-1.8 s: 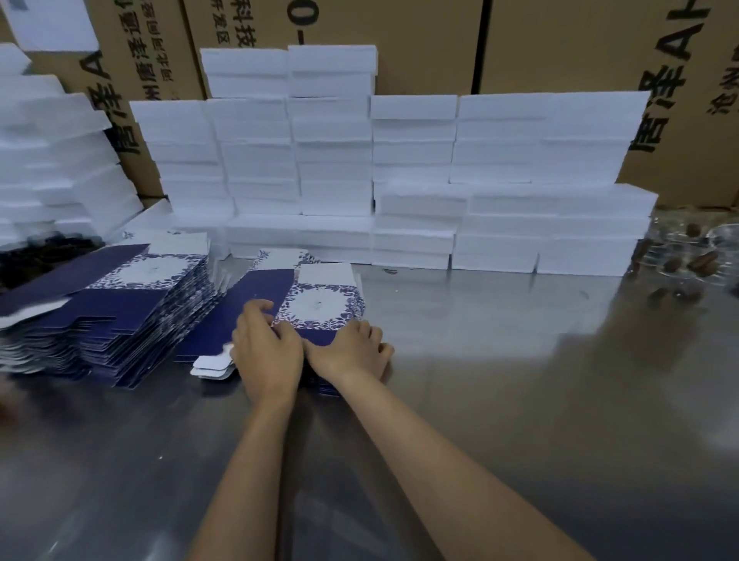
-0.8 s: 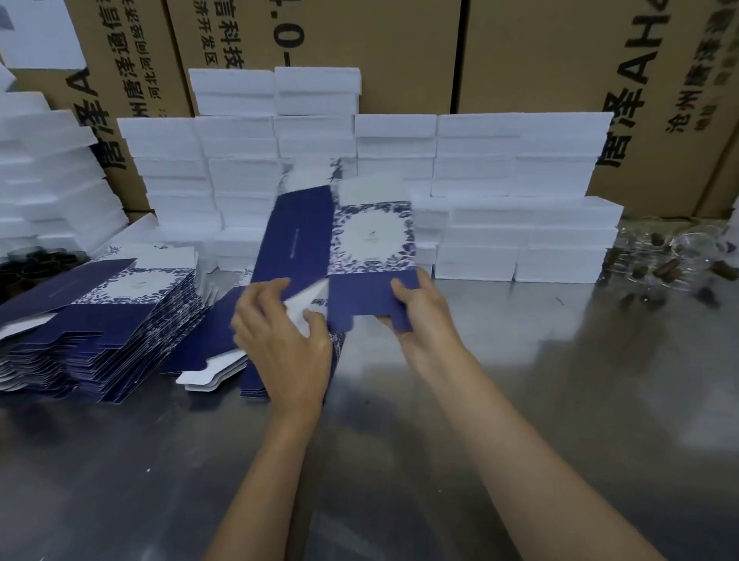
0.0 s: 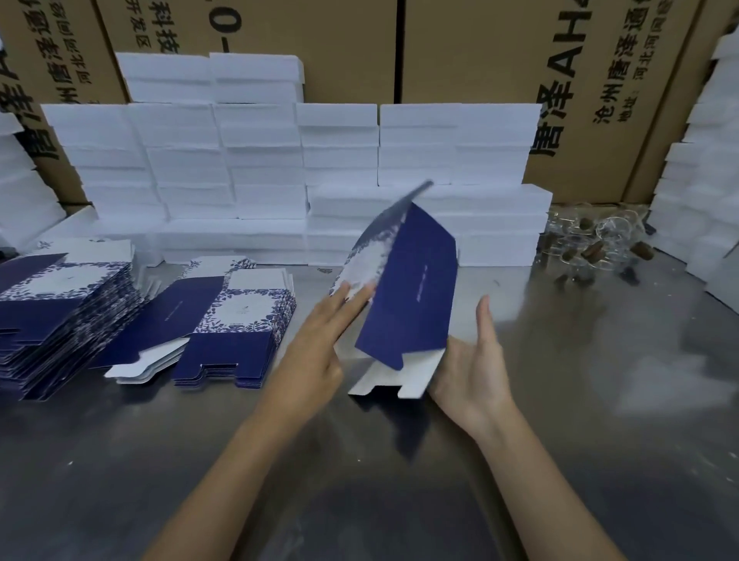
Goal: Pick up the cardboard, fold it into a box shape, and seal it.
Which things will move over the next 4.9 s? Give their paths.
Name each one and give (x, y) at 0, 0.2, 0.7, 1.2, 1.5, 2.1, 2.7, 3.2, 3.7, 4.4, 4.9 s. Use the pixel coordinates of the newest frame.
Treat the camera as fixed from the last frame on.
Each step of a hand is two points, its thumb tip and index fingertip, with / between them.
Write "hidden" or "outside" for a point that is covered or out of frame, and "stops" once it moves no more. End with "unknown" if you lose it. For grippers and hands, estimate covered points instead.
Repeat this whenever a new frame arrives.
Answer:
navy floral cardboard box: (395, 289) (395, 298) (367, 335) (375, 369) (389, 345) (385, 332) (373, 326) (370, 326) (368, 327) (370, 325) (375, 328)
left hand: (317, 355)/(368, 283) (331, 363)/(379, 307) (328, 335)/(311, 311) (308, 302)/(291, 307) (325, 317)/(317, 317) (343, 321)/(325, 289) (364, 327)/(354, 302) (353, 334)/(348, 309) (349, 332)/(346, 306) (362, 342)/(351, 298) (372, 335)/(365, 297)
right hand: (465, 300)/(406, 313) (441, 323)/(424, 315) (432, 338)/(415, 329) (441, 326)/(419, 333) (457, 320)/(435, 326) (462, 319)/(435, 316) (387, 353)/(406, 324) (396, 374)/(427, 388) (398, 359)/(429, 377) (425, 318)/(432, 333) (393, 328)/(394, 307)

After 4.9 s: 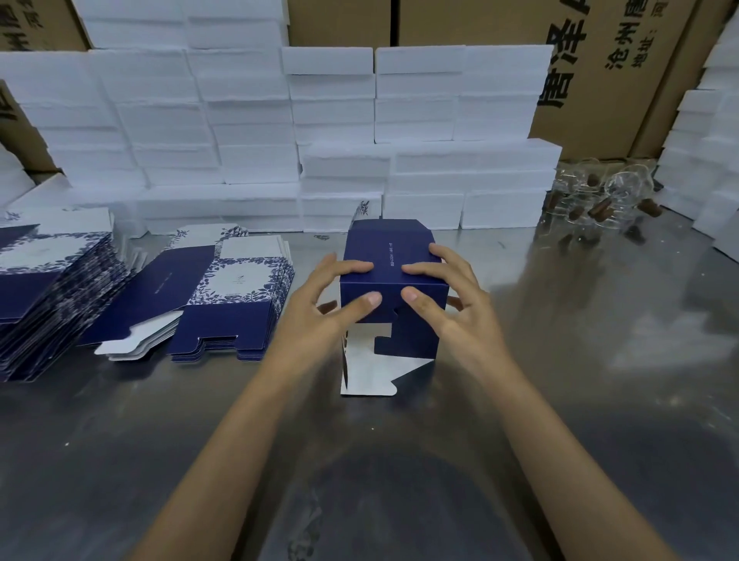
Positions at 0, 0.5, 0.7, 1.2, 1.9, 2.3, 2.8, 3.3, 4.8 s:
navy floral cardboard box: (390, 291) (393, 293) (394, 294) (395, 291) (395, 277) (397, 289) stops
left hand: (383, 300)/(373, 260) (385, 293)/(386, 278) (378, 293)/(384, 278) (374, 288)/(382, 270) (383, 336)/(378, 324) (338, 320)/(348, 338) (384, 303)/(387, 269) (395, 292)/(397, 278) (392, 329)/(390, 290)
right hand: (404, 292)/(404, 270) (400, 293)/(402, 280) (405, 292)/(404, 278) (415, 291)/(411, 274) (444, 283)/(433, 258) (411, 301)/(406, 270) (413, 301)/(412, 271) (404, 295)/(409, 282) (429, 346)/(411, 282)

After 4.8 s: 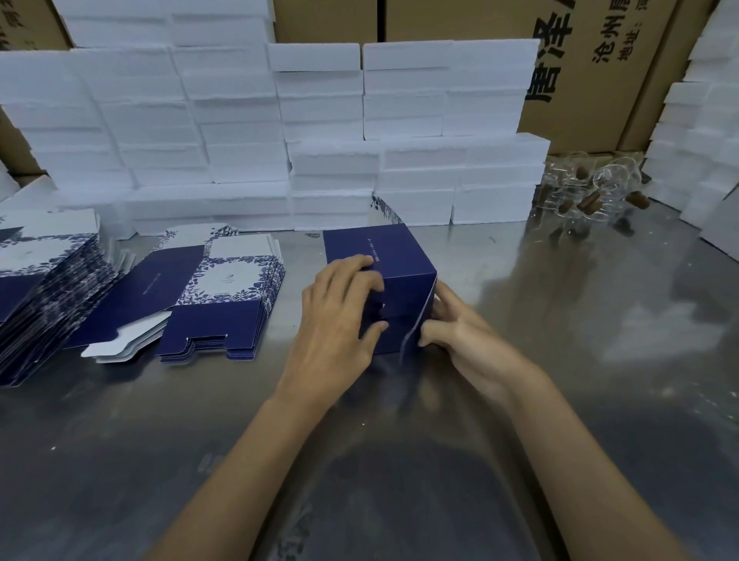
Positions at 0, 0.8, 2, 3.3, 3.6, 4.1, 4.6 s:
navy floral cardboard box: (383, 283) (407, 284) (377, 253) (408, 292) stops
left hand: (381, 325)/(378, 286) (399, 341)/(364, 250) (356, 282)/(293, 239) (368, 264)/(371, 264) (364, 263)/(370, 270) (371, 237)/(364, 248) (363, 231)/(341, 230)
right hand: (418, 341)/(400, 277) (411, 296)/(436, 272) (430, 294)/(431, 256) (431, 276)/(452, 220) (436, 278)/(443, 225) (438, 279)/(435, 233) (426, 264)/(430, 237)

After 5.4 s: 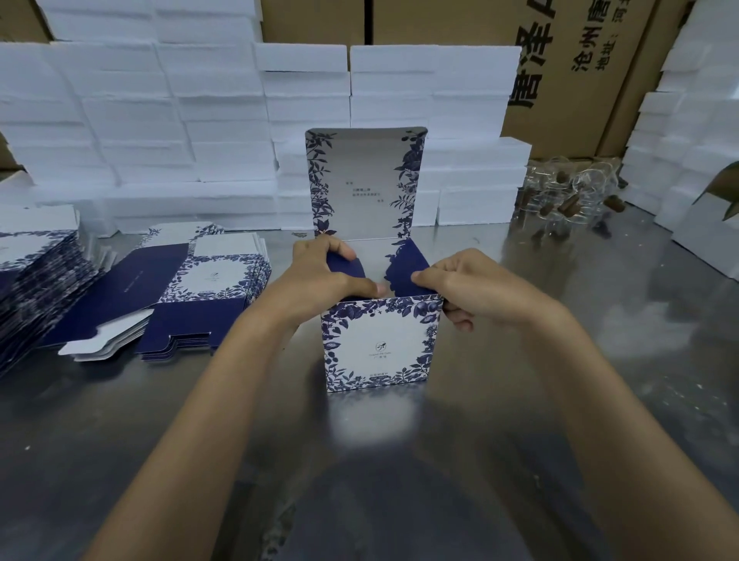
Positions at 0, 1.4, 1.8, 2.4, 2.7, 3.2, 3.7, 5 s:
navy floral cardboard box: (376, 307) (386, 315) (390, 318) (392, 322) (392, 314) (389, 301) (386, 298) (502, 249)
left hand: (391, 289)/(357, 260) (359, 238)/(361, 234) (369, 232)/(373, 244) (356, 230)/(351, 246) (352, 229)/(351, 246) (388, 264)/(387, 255) (381, 288)/(377, 268) (425, 315)/(426, 280)
right hand: (410, 274)/(432, 290) (401, 235)/(394, 237) (388, 244)/(381, 245) (405, 233)/(422, 252) (389, 233)/(401, 259) (383, 286)/(386, 265) (391, 289)/(392, 274) (473, 254)/(494, 228)

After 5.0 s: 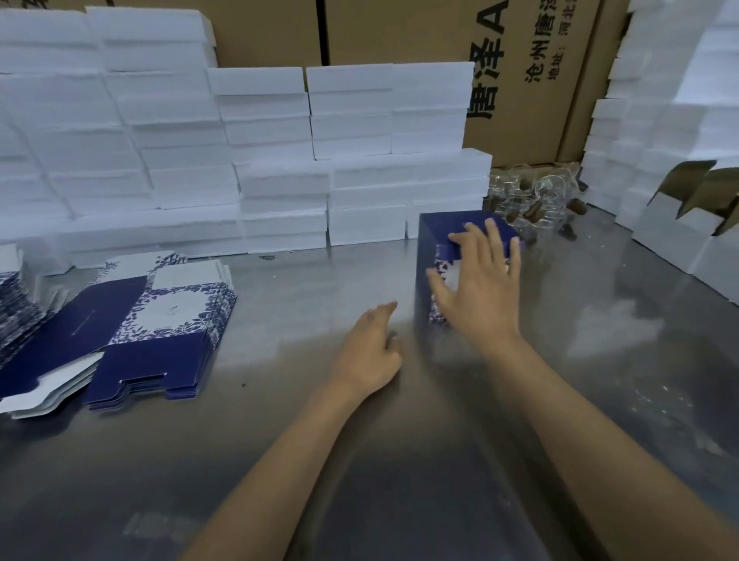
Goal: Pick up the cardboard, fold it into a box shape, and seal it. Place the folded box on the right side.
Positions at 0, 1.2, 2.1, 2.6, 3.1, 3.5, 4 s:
navy floral cardboard box: (464, 264) (483, 220) stops
navy floral cardboard box: (129, 322) (129, 322) (114, 306) (248, 241) (306, 278) (343, 277) (342, 287)
left hand: (394, 336)/(393, 299) (269, 307)/(282, 296) (139, 313)/(123, 311) (188, 294)/(163, 282) (274, 325)/(231, 265) (262, 330)/(279, 270) (287, 322)/(252, 278)
right hand: (436, 271)/(455, 242) (324, 318)/(323, 291) (164, 296)/(166, 299) (329, 253)/(328, 270) (381, 304)/(371, 317) (388, 272)/(351, 295) (409, 306)/(396, 282)

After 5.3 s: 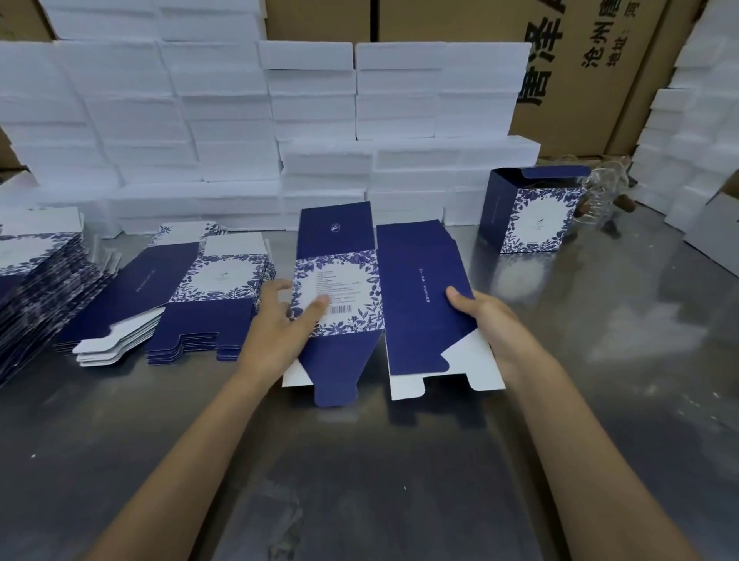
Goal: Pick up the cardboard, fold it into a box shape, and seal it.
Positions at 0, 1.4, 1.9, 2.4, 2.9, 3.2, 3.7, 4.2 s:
navy floral cardboard box: (382, 298) (355, 289) (356, 289) (360, 290) (370, 292) stops
left hand: (327, 295)/(303, 278) (333, 304)/(331, 269) (336, 299)/(333, 269) (339, 300)/(340, 268) (374, 339)/(354, 264) (359, 299)/(357, 273) (360, 292)/(363, 276) (352, 288)/(350, 265)
right hand: (442, 287)/(429, 290) (387, 337)/(417, 349) (386, 317)/(421, 331) (400, 281)/(426, 304) (379, 296)/(383, 261) (379, 292)/(380, 265) (371, 288)/(371, 275) (384, 289)/(383, 269)

